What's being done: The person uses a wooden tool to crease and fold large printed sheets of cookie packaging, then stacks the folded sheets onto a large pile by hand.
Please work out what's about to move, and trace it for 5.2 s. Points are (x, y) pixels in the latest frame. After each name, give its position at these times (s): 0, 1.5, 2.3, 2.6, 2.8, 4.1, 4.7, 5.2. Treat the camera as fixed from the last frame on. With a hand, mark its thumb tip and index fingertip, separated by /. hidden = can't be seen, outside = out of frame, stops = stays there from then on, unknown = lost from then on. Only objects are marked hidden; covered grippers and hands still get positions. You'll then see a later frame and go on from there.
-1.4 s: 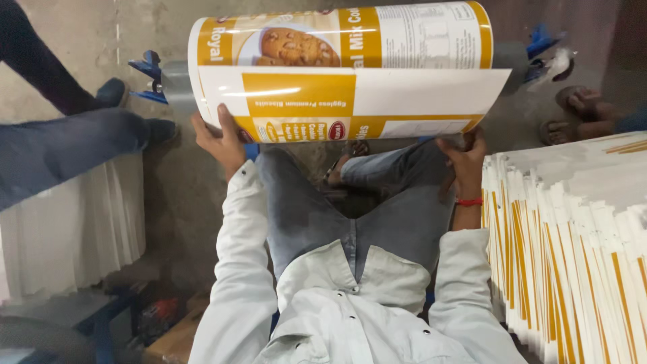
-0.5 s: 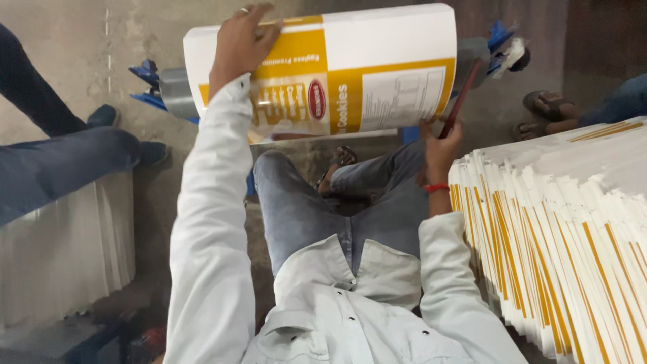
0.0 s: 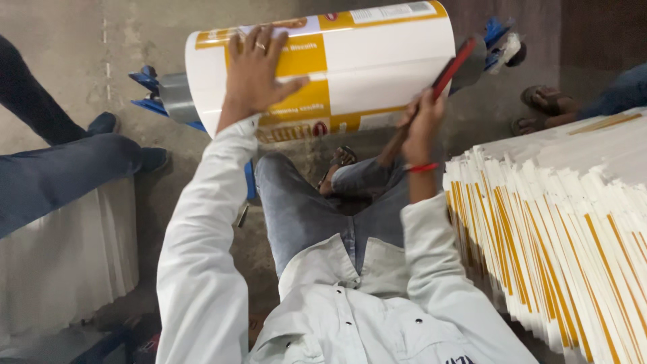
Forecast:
wooden tool with red edge: (425, 103) (404, 112) (362, 155) (440, 100) (451, 87) (341, 162) (416, 113) (418, 97)
roll of printed cookie packaging: (321, 73) (325, 79) (322, 65) (330, 75) (330, 75) (315, 81) (323, 93) (321, 73)
bunch of printed cookie sheets: (321, 49) (318, 16) (318, 49) (307, 7) (315, 24) (309, 62) (313, 56) (304, 9)
left hand: (303, 79)/(279, 31) (270, 40)/(270, 17) (278, 100)/(281, 76) (263, 43)/(260, 9) (270, 56)/(267, 24) (261, 95)/(262, 70) (269, 96)/(262, 61) (250, 48)/(244, 18)
right hand: (428, 86)/(420, 94) (399, 105)/(394, 112) (356, 134)/(354, 144) (429, 96)/(424, 104) (449, 78)/(441, 85) (330, 148)/(333, 158) (416, 92)/(412, 92) (409, 91)/(408, 97)

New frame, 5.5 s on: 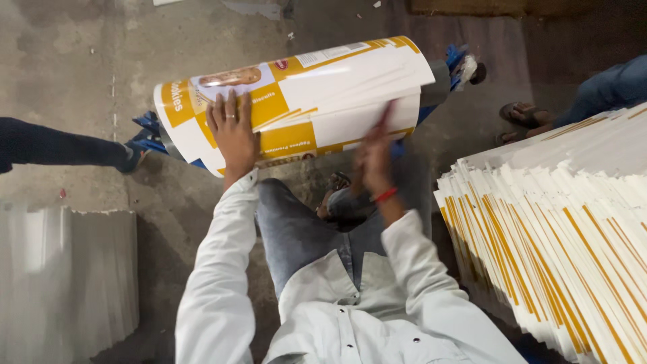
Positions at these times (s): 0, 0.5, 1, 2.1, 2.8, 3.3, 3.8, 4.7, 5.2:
wooden tool with red edge: (372, 147) (380, 198) (389, 250) stops
roll of printed cookie packaging: (308, 121) (355, 151) stops
bunch of printed cookie sheets: (293, 86) (289, 97) (311, 125) (308, 121) (306, 161) (319, 179) (320, 61) (313, 113) (364, 102)
left hand: (255, 125)/(244, 94) (250, 134)/(251, 110) (279, 199)/(275, 179) (222, 182)/(240, 158) (203, 223)/(211, 212) (202, 216)/(193, 205) (290, 172)/(293, 156) (335, 194)/(332, 185) (291, 113)/(238, 85)
right hand: (379, 128)/(378, 126) (376, 258)/(375, 254) (434, 103)/(426, 108) (374, 182)/(367, 170) (390, 143)/(402, 129) (408, 144)/(410, 144) (435, 95)/(423, 53) (303, 9)/outside (402, 141)/(401, 136)

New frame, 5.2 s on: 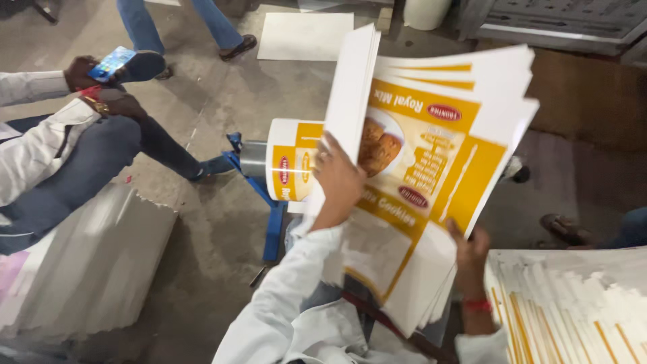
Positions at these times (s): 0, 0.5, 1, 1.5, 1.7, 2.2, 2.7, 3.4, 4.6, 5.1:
bunch of printed cookie sheets: (420, 177) (398, 173) (392, 186) (399, 200) (399, 201) (406, 193) (400, 200) (390, 177) outside outside
left hand: (354, 167)/(322, 133) (271, 164)/(271, 151) (270, 185)/(268, 168) (290, 203)/(287, 189) (291, 204)/(288, 189) (297, 201)/(293, 189) (294, 223)/(294, 211) (288, 234)/(283, 224) outside outside
right hand: (444, 220)/(443, 215) (501, 228)/(503, 223) (526, 219)/(551, 199) (516, 236)/(534, 210) (519, 238)/(534, 215) (527, 234)/(544, 213) (478, 271)/(489, 254) (462, 263)/(473, 261) outside outside

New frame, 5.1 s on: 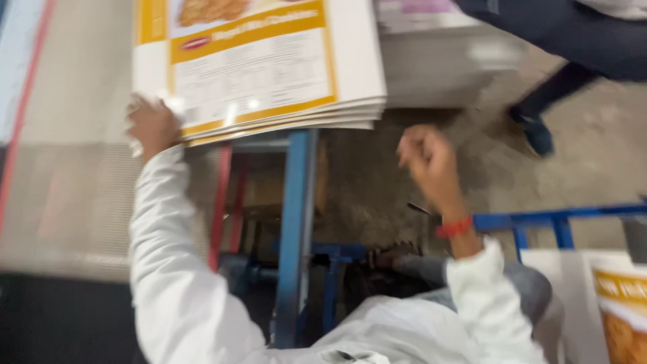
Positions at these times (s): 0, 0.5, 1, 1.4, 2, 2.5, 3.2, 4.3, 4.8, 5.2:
wooden tool with red edge: hidden outside outside outside outside outside outside outside outside (645, 355)
roll of printed cookie packaging: (602, 308) (602, 308) outside outside outside outside outside outside outside outside
bunch of printed cookie sheets: (258, 51) (362, 90) hidden hidden hidden hidden hidden hidden hidden hidden
left hand: (169, 99)/(142, 92) (440, 102)/(451, 83) outside outside outside outside outside outside outside outside
right hand: (408, 154)/(409, 149) outside outside outside outside outside outside outside outside outside

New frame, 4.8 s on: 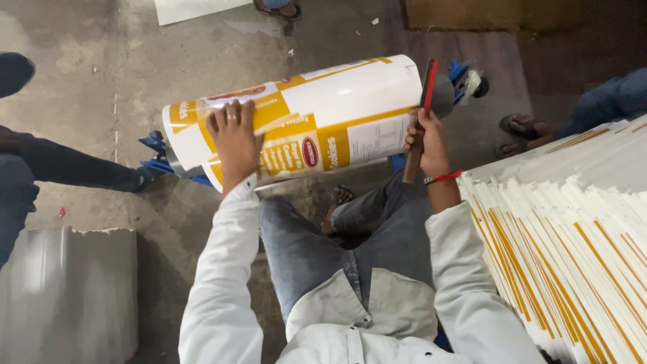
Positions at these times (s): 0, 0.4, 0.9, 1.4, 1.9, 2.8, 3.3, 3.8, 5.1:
wooden tool with red edge: (421, 121) (330, 198) (421, 121) (343, 194) (405, 127) (414, 129) (339, 174) (414, 121) (335, 172)
bunch of printed cookie sheets: (288, 93) (294, 107) (290, 81) (293, 108) (283, 80) (297, 87) (299, 88) (295, 100) (288, 90)
left hand: (264, 134)/(250, 102) (261, 154)/(255, 124) (252, 103)/(248, 90) (261, 158)/(255, 130) (237, 102)/(235, 87) (259, 112)/(252, 91) (257, 132)/(244, 101) (258, 132)/(251, 105) (237, 127)/(230, 103)
right hand: (422, 111)/(414, 117) (318, 181)/(322, 190) (418, 113)/(415, 122) (338, 158)/(339, 173) (402, 117)/(399, 126) (412, 117)/(408, 127) (335, 164)/(335, 173) (409, 109)/(404, 119) (333, 158)/(336, 170)

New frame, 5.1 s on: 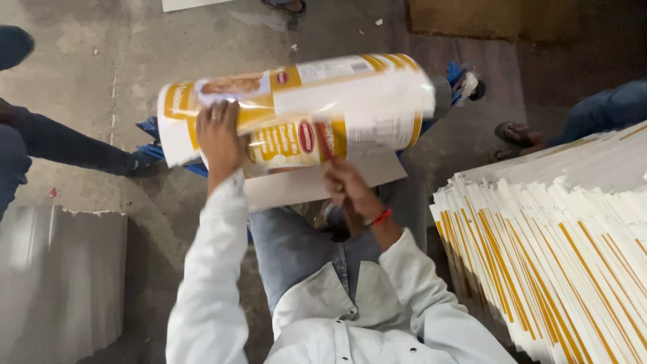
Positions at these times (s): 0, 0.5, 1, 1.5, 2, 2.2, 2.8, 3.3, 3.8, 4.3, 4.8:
wooden tool with red edge: (338, 177) (352, 183) (403, 139) (330, 194) (415, 118) (418, 120) (394, 132) (341, 193) (378, 273) stops
roll of printed cookie packaging: (313, 133) (321, 151) (310, 129) (320, 150) (311, 125) (320, 135) (317, 126) (328, 161) hidden hidden hidden
bunch of printed cookie sheets: (295, 93) (305, 112) (292, 80) (295, 112) (284, 82) (295, 99) (293, 76) (297, 119) (295, 129) (299, 136) (308, 158)
left hand: (242, 127)/(237, 103) (269, 153)/(259, 123) (249, 102)/(240, 93) (257, 152)/(252, 128) (241, 104)/(236, 95) (257, 131)/(246, 106) (241, 105)/(235, 95) (260, 159)/(255, 136) (261, 190)/(258, 158) (260, 193)/(262, 165) (250, 236)/(261, 214)
right hand: (336, 162)/(339, 174) (351, 157)/(350, 164) (399, 127)/(397, 137) (326, 171)/(328, 177) (413, 109)/(411, 119) (411, 112)/(409, 122) (390, 126)/(389, 137) (338, 170)/(337, 180) (402, 220)/(398, 212) (414, 92)/(409, 96) (417, 195)/(413, 181)

